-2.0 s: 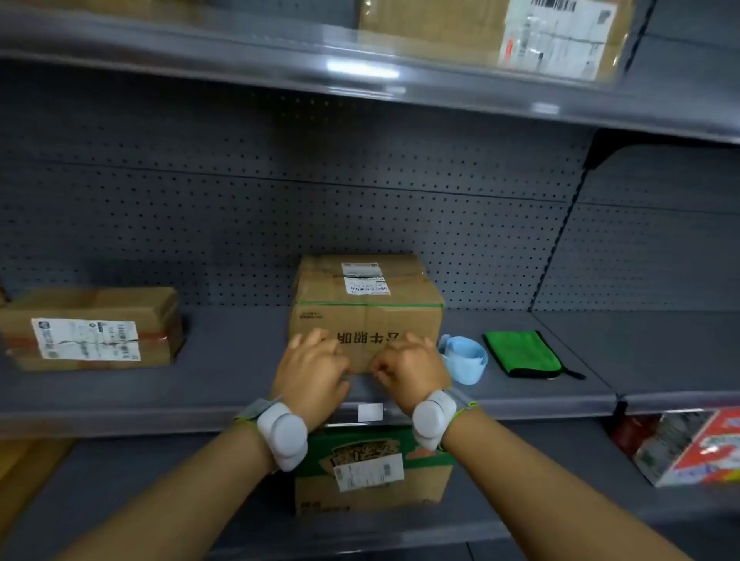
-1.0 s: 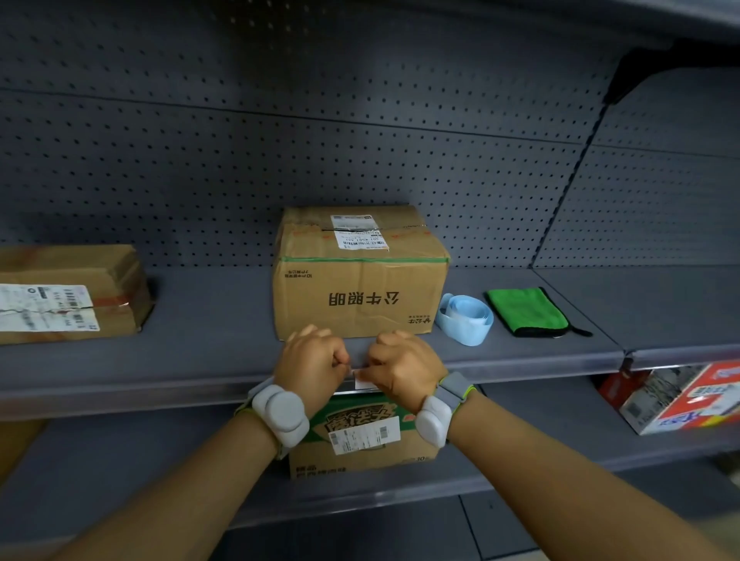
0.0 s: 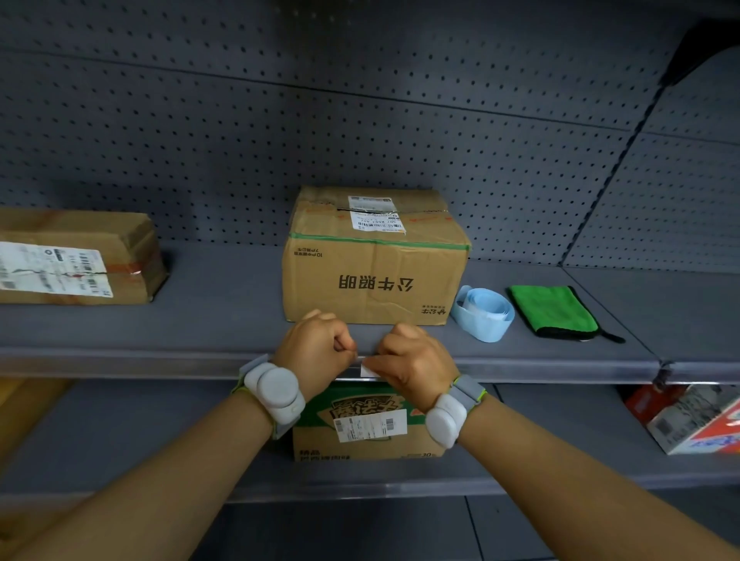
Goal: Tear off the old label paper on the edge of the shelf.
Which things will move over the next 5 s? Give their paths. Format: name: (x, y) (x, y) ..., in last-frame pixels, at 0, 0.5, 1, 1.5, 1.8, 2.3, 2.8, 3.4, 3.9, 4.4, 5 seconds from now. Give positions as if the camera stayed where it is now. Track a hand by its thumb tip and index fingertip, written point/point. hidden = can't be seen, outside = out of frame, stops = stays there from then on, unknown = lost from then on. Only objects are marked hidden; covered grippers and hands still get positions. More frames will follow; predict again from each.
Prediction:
left hand: (353, 352)/(351, 357) (354, 354)/(351, 357) (356, 354)/(353, 358) (356, 355)/(352, 357) (355, 354)/(353, 357) (357, 363)/(359, 364) (353, 360)/(351, 373) (361, 361)/(352, 367) (356, 354)/(352, 367) (366, 364)/(357, 358) (363, 362)/(356, 366)
right hand: (368, 360)/(367, 359) (366, 356)/(367, 359) (371, 362)/(369, 359) (368, 358)/(368, 358) (368, 362)/(370, 361) (386, 358)/(379, 347) (384, 356)/(377, 352) (384, 355)/(380, 354) (384, 356)/(379, 356) (383, 356)/(380, 354) (389, 366)/(378, 355)

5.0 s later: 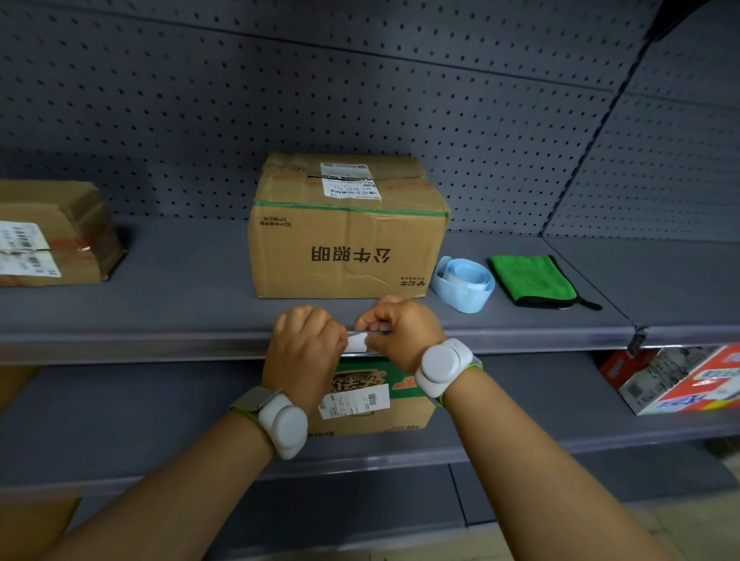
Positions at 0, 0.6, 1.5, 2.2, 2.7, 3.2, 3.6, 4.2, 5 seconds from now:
left hand: (339, 337)/(332, 342) (344, 335)/(339, 341) (356, 336)/(352, 337) (358, 340)/(356, 345) (361, 336)/(358, 340) (361, 342)/(357, 330) (356, 338)/(352, 343) (352, 341)/(356, 338) (347, 339)/(344, 346)
right hand: (367, 340)/(355, 329) (357, 344)/(359, 331) (356, 343)/(364, 329) (377, 331)/(370, 332) (380, 329)/(369, 332) (377, 332)/(371, 332) (378, 333)/(370, 332) (363, 331)/(371, 330) (364, 328)/(371, 330)

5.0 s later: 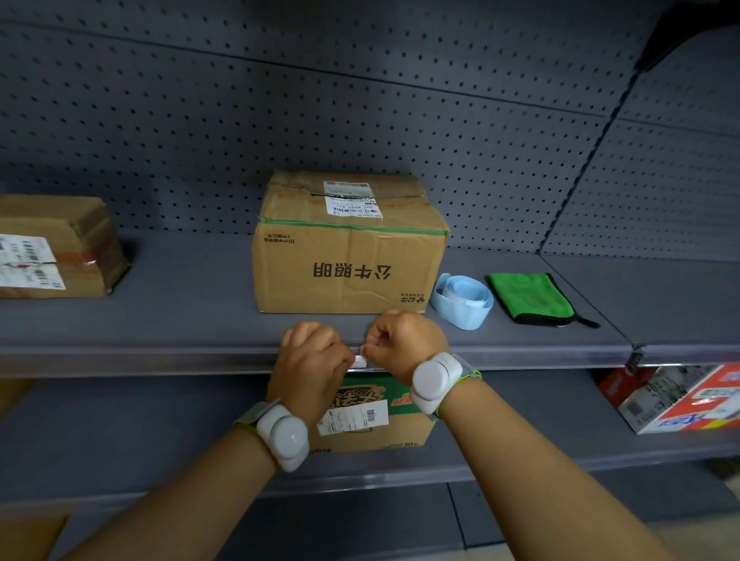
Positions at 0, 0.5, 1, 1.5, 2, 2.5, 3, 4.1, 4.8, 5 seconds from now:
left hand: (347, 355)/(344, 362) (349, 361)/(350, 349) (356, 357)/(357, 363) (354, 359)/(361, 354) (359, 358)/(357, 363) (351, 366)/(355, 350) (346, 362)/(350, 361) (372, 365)/(367, 379) (352, 363)/(354, 383) (363, 369)/(363, 378)
right hand: (364, 344)/(371, 346) (376, 345)/(370, 347) (376, 352)/(368, 349) (374, 353)/(367, 348) (374, 354)/(369, 348) (378, 352)/(369, 349) (372, 349)/(373, 352) (379, 356)/(370, 351) stops

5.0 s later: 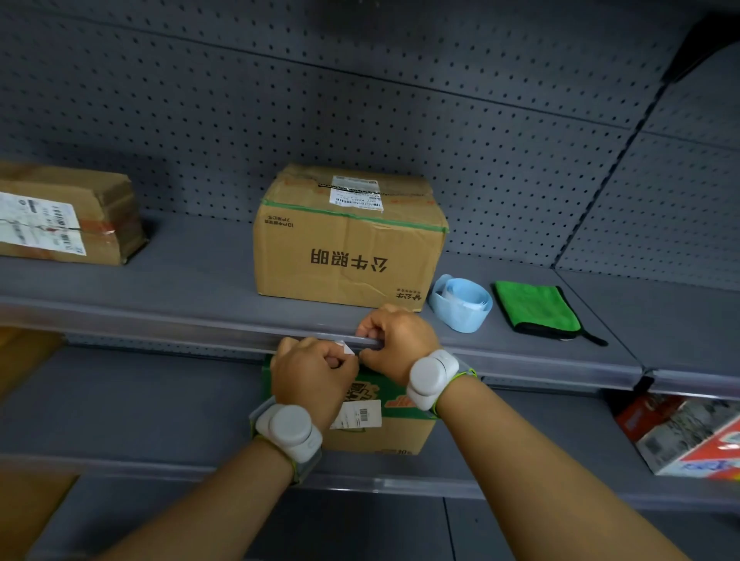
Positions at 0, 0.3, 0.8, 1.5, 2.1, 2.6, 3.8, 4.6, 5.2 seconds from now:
left hand: (350, 358)/(349, 366) (346, 351)/(343, 370) (347, 353)/(345, 369) (336, 363)/(341, 368) (341, 356)/(339, 372) (346, 362)/(341, 374) (339, 353)/(334, 362) (333, 339)/(330, 353) (343, 347)/(335, 364)
right hand: (367, 347)/(359, 339) (365, 349)/(359, 339) (363, 350)/(358, 339) (363, 351)/(359, 339) (363, 351)/(359, 339) (361, 352)/(360, 339) (354, 349)/(360, 339) stops

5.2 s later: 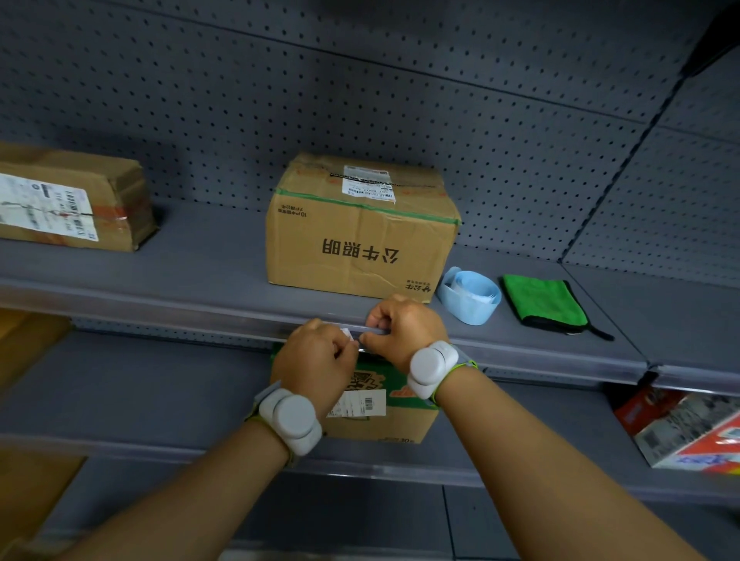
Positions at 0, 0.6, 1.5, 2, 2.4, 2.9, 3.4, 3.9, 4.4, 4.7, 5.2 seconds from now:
left hand: (353, 337)/(345, 353) (336, 339)/(333, 359) (336, 338)/(333, 358) (339, 332)/(335, 359) (332, 336)/(332, 362) (332, 338)/(333, 369) (328, 341)/(331, 365) (336, 336)/(338, 366) (342, 347)/(337, 369) (348, 340)/(343, 370) (347, 350)/(341, 367)
right hand: (363, 335)/(371, 330) (361, 333)/(371, 331) (357, 326)/(371, 330) (351, 329)/(368, 320) (352, 328)/(357, 329) (350, 328)/(346, 324) (347, 328)/(344, 326) (351, 332)/(346, 324) (356, 329)/(345, 322) (356, 328)/(349, 317) (362, 331)/(354, 326)

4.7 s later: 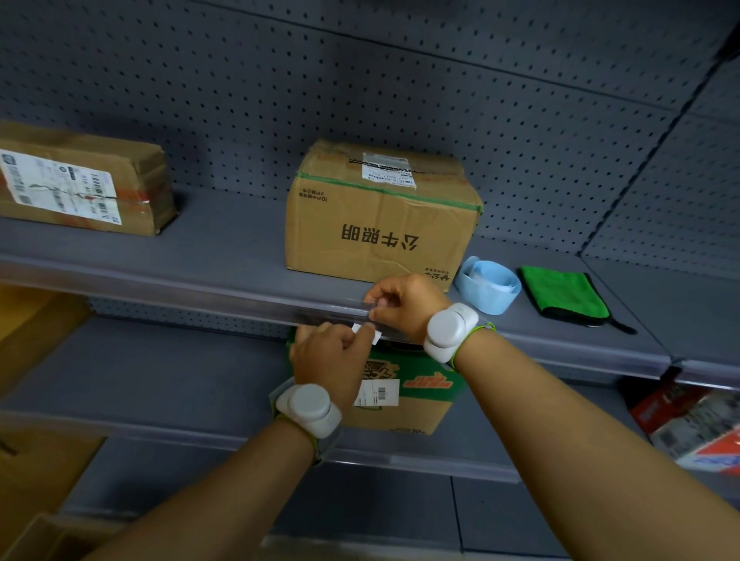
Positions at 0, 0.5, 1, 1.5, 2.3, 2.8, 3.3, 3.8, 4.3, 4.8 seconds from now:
small white paper label: (368, 333) (365, 333) (365, 333) (363, 333) (362, 335) (362, 335) (367, 339) (363, 338) (363, 340) (356, 345)
left hand: (367, 327)/(361, 356) (364, 337)/(358, 353) (385, 333)/(365, 352) (361, 340)/(357, 356) (353, 335)/(349, 357) (357, 336)/(352, 326) (358, 323)/(362, 325) (350, 332)/(345, 322) (349, 337)/(348, 326) (340, 339)/(338, 324)
right hand: (374, 315)/(367, 304) (380, 318)/(372, 312) (388, 326)/(374, 312) (390, 327)/(373, 312) (382, 321)/(373, 314) (370, 321)/(376, 316) stops

